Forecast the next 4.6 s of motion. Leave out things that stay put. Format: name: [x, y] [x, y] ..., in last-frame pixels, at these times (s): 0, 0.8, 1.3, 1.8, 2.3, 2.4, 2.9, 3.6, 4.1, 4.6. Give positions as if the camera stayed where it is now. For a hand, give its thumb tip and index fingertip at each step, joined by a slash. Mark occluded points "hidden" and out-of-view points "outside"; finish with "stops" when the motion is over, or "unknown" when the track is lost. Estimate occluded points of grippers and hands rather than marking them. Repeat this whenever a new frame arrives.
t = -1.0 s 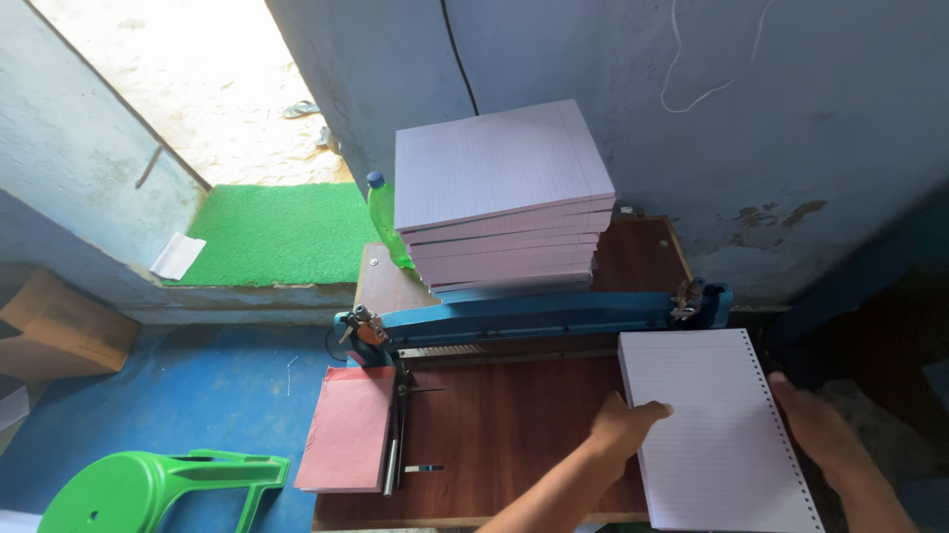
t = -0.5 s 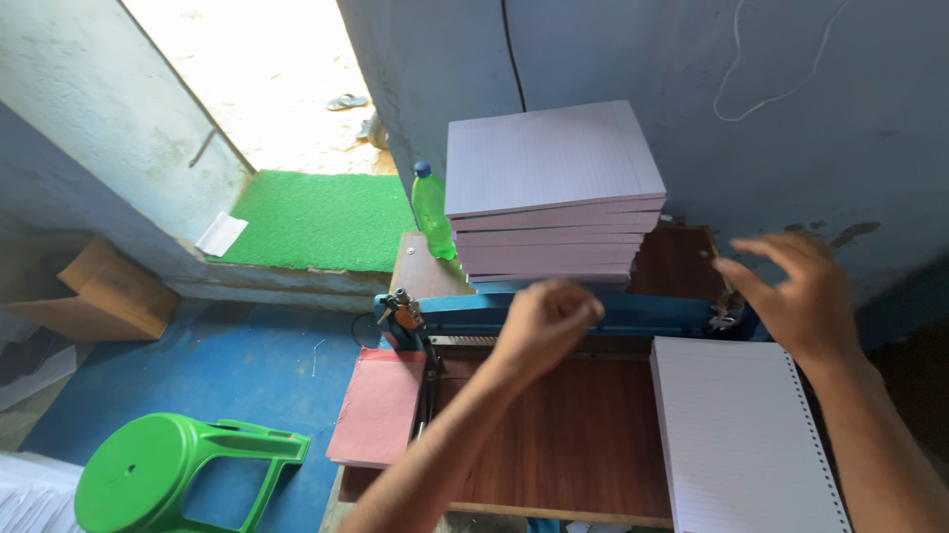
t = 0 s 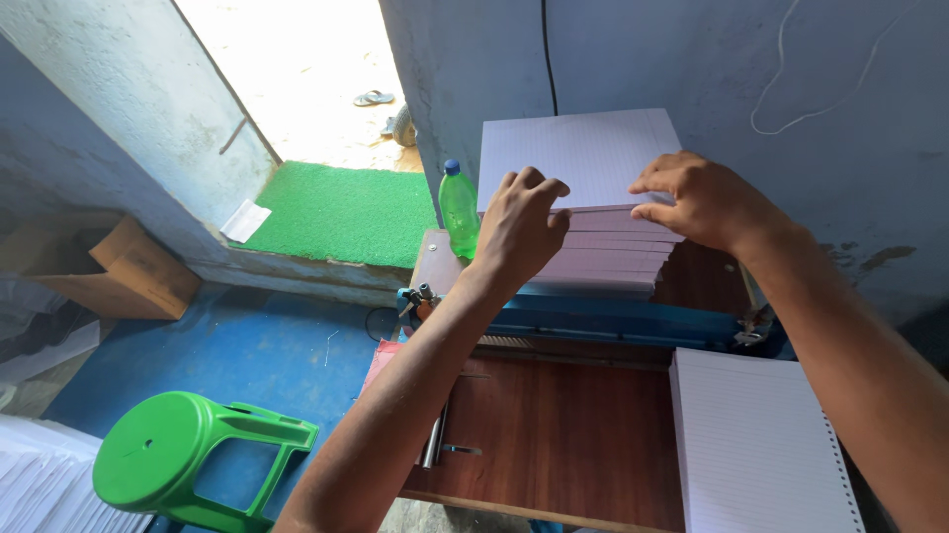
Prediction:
sheaf of lined paper: [580, 160] [581, 160] [581, 160] [581, 156] [578, 156] [577, 159] [572, 194] [599, 207] [568, 320] [555, 394]
left hand: [565, 213]/[563, 190] [565, 210]/[563, 196] [567, 215]/[563, 197] [576, 207]/[570, 194] [567, 197]/[569, 196] [566, 201]/[569, 197] [544, 248]/[546, 238] [484, 209]/[480, 195] [482, 308]/[482, 307] [490, 385]/[490, 381]
right hand: [634, 216]/[633, 194] [635, 203]/[636, 200] [632, 208]/[637, 202] [634, 198]/[638, 196] [635, 218]/[633, 186] [647, 214]/[641, 188] [670, 231]/[659, 213] [708, 215]/[710, 206] [664, 327]/[657, 322] [629, 394]/[626, 383]

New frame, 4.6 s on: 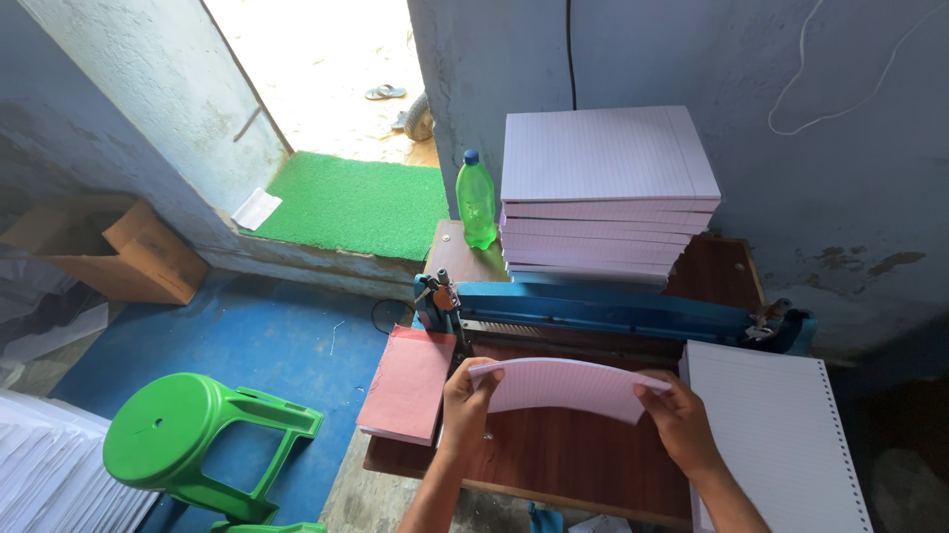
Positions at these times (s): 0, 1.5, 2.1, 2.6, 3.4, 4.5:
sheaf of lined paper: [565, 383] [566, 370] [565, 373] [567, 381] [567, 403] [554, 389]
left hand: [501, 373]/[501, 369] [485, 366]/[495, 358] [484, 364]/[494, 363] [477, 376]/[487, 364] [487, 427]/[496, 412] [494, 430]/[474, 421]
right hand: [638, 387]/[634, 377] [646, 380]/[640, 370] [652, 371]/[647, 364] [682, 375]/[654, 371] [657, 438]/[646, 438] [632, 424]/[625, 420]

